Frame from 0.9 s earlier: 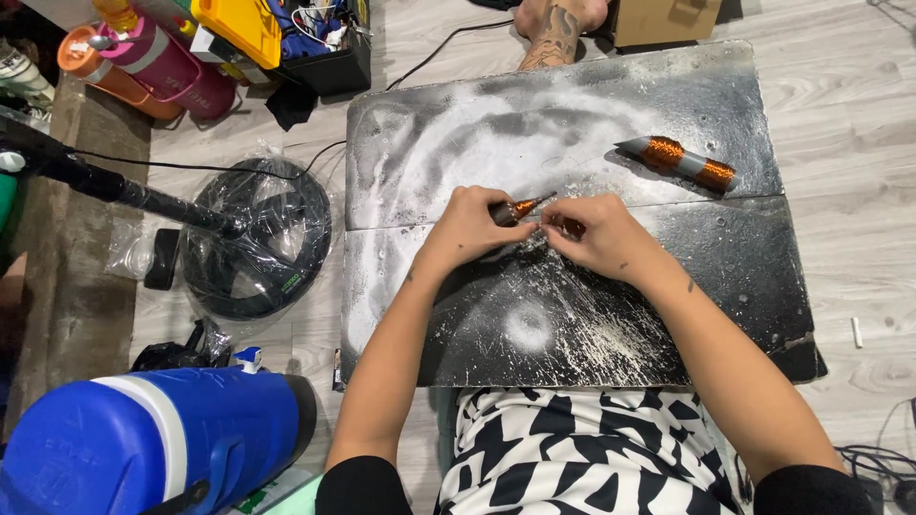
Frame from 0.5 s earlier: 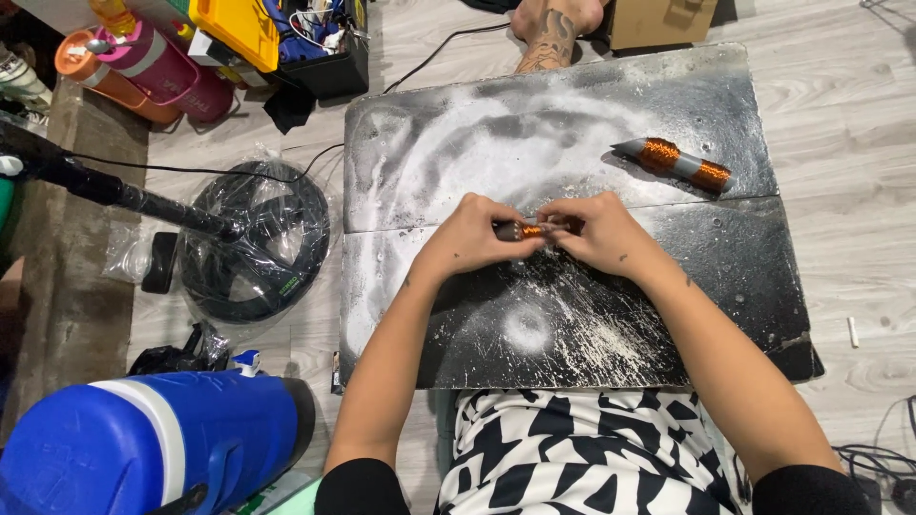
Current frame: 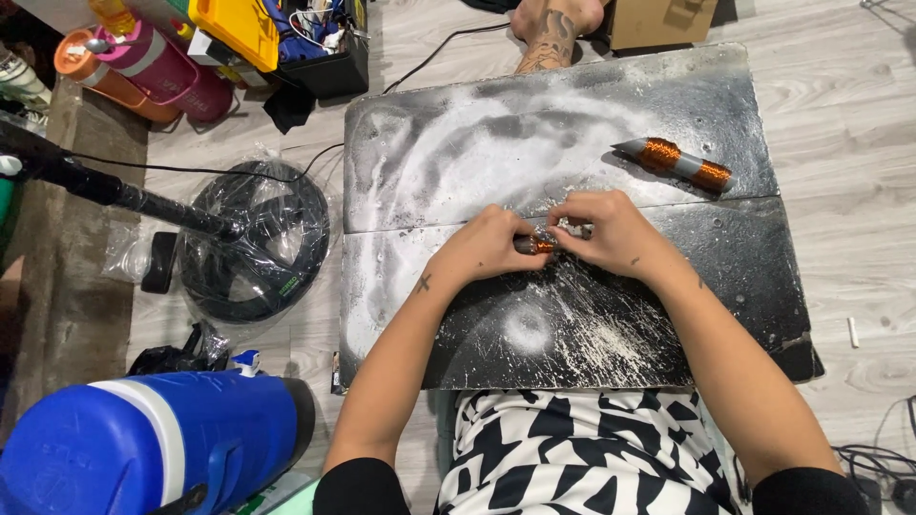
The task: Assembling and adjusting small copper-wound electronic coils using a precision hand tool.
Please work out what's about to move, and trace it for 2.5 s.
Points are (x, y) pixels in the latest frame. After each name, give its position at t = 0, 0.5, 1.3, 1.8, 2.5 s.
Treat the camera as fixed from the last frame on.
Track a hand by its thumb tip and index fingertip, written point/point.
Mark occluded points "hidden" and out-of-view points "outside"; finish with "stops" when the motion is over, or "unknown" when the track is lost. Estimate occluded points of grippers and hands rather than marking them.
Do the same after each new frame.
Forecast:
small pointed copper-wound gray coil: (535, 245) (515, 211) (536, 250) (513, 214) (530, 253)
left hand: (542, 260)/(525, 256) (531, 232)/(513, 220) (541, 263)/(527, 253) (524, 233)/(510, 223) (536, 264)/(525, 256)

